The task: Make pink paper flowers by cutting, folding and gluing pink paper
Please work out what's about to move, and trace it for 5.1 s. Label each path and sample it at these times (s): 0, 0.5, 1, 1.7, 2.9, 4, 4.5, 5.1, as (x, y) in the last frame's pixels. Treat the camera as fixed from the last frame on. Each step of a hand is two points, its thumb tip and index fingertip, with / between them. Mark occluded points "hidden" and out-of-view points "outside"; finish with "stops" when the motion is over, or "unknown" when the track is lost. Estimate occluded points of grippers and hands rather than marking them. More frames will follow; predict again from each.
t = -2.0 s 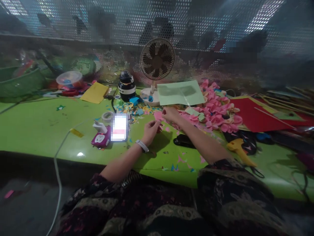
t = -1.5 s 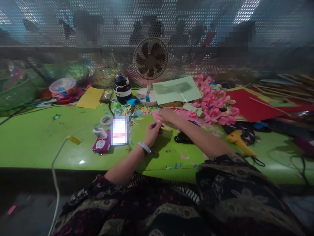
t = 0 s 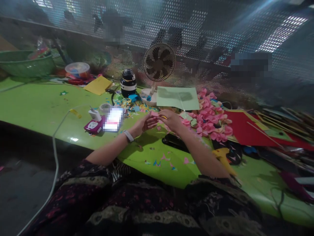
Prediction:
small pink paper piece: (154, 115) (161, 121) (162, 122) (162, 123) (156, 125) (160, 137) (157, 139) (157, 139)
left hand: (153, 113)/(155, 118) (159, 123)/(159, 119) (160, 122)/(159, 118) (161, 123)/(160, 120) (158, 123)/(154, 127) (158, 137)/(152, 136) (159, 131)/(155, 130) (157, 128)/(154, 129)
right hand: (157, 117)/(157, 118) (160, 125)/(161, 125) (161, 126)/(165, 124) (162, 126)/(162, 130) (178, 122)/(176, 124) (178, 128)/(184, 126) (185, 126)/(182, 126) (179, 127)/(182, 128)

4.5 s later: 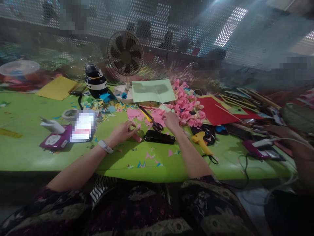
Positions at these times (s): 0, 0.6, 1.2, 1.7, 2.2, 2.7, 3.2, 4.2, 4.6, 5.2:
pink paper square: hidden (159, 118) (161, 117) (150, 116) (140, 120) (137, 126) (137, 127) (140, 122) stops
left hand: (139, 129)/(135, 129) (136, 126)/(134, 128) (137, 126)/(134, 129) (135, 118)/(143, 123) (136, 121)/(138, 122) (142, 129)/(145, 128) (143, 129)/(146, 128) (139, 125)/(140, 127) (139, 124)/(140, 126) (137, 125)/(135, 128)
right hand: (165, 119)/(162, 119) (159, 120)/(162, 121) (162, 120)/(163, 121) (153, 116)/(148, 108) (141, 125)/(141, 126) (142, 122)/(144, 124) (142, 123)/(144, 124) (139, 124)/(146, 129) (140, 123)/(148, 128) (144, 121)/(152, 126)

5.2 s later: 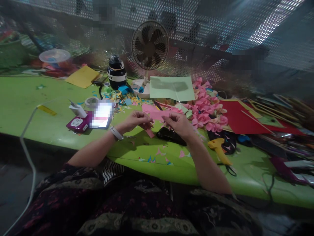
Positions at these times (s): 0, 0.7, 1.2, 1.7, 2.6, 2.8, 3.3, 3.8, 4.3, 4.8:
pink paper square: (157, 116) (158, 114) (156, 116) (152, 123) (152, 115) (153, 115) (155, 117) (155, 117) (156, 119) (155, 120)
left hand: (153, 120)/(149, 123) (155, 117)/(155, 120) (151, 114)/(148, 119) (154, 119)/(152, 121) (154, 118)/(155, 109) (155, 119)/(155, 108) (155, 121)/(157, 110) (155, 120)/(157, 112) (154, 121)/(155, 110) (160, 125)/(156, 127)
right hand: (161, 116)/(168, 123) (158, 117)/(164, 124) (165, 117)/(162, 109) (158, 125)/(151, 123) (158, 117)/(158, 119) (158, 117)/(160, 120) stops

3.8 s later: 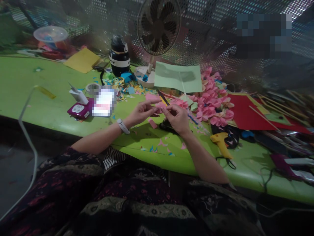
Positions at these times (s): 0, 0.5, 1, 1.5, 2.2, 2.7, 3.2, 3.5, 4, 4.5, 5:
small pink paper piece: (153, 124) (153, 124) (153, 124) (153, 124) (153, 124) (153, 124) (153, 124) (153, 124) (153, 124) (152, 121) (159, 112)
pink paper square: (159, 107) (160, 109) (160, 110) (160, 111) (159, 111) (160, 111) (159, 115) (159, 116) (158, 114) (147, 112) (158, 111)
left hand: (159, 110)/(162, 102) (159, 111)/(160, 100) (164, 116)/(160, 117) (164, 116)/(159, 119) (162, 113)/(159, 117) (162, 114)/(156, 117) (162, 119)/(158, 122) (161, 117)/(156, 120) (159, 110)/(152, 114) (149, 110)/(141, 113) (159, 105)/(156, 111)
right hand: (161, 108)/(164, 112) (163, 106)/(165, 109) (163, 107)/(164, 111) (161, 107)/(164, 112) (160, 110)/(167, 117) (161, 110)/(165, 117) (161, 110)/(167, 119) (160, 110)/(166, 119) (161, 110)/(163, 118) (151, 122)/(152, 124) (162, 109)/(163, 113)

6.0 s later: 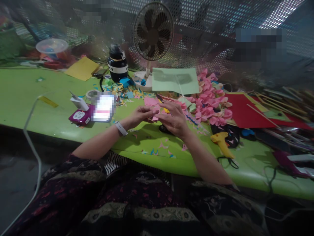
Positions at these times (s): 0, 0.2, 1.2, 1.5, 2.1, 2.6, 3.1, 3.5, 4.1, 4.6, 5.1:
small pink paper piece: (155, 117) (156, 115) (160, 113) (159, 113) (161, 115) (159, 118) (160, 116) (152, 110) (152, 110) (153, 111) (153, 108)
pink paper square: (155, 116) (156, 114) (159, 112) (159, 113) (160, 114) (158, 117) (160, 115) (152, 110) (152, 109) (153, 110) (153, 107)
black-handled scissors: (177, 118) (177, 118) (177, 118) (177, 118) (177, 118) (177, 118) (177, 118) (177, 118) (178, 115) (185, 116) (172, 113)
left hand: (159, 112)/(154, 116) (159, 113)/(156, 116) (159, 113)/(160, 117) (159, 114)/(160, 118) (160, 115)/(157, 119) (160, 120)/(158, 122) (161, 117)/(156, 120) (154, 105)/(151, 109) stops
right hand: (159, 119)/(153, 117) (159, 117)/(155, 117) (160, 112)/(162, 113) (159, 113)/(161, 113) (164, 108)/(167, 115) (159, 113)/(164, 120) (163, 111)/(167, 119) (187, 111)/(188, 115) (181, 121)/(180, 114) (190, 121)/(188, 115) (170, 119)/(170, 108)

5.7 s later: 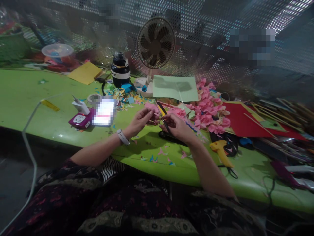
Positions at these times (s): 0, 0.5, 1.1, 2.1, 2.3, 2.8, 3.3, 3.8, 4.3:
black-handled scissors: (165, 124) (164, 123) (164, 123) (164, 123) (164, 123) (164, 123) (164, 123) (164, 123) (171, 120)
right hand: (157, 128)/(161, 121) (156, 128)/(160, 122) (156, 128)/(161, 122) (157, 128)/(161, 124) (157, 128)/(162, 124) (156, 128)/(160, 123) (157, 127)/(161, 123) (157, 127)/(161, 124) (164, 123)/(168, 118)

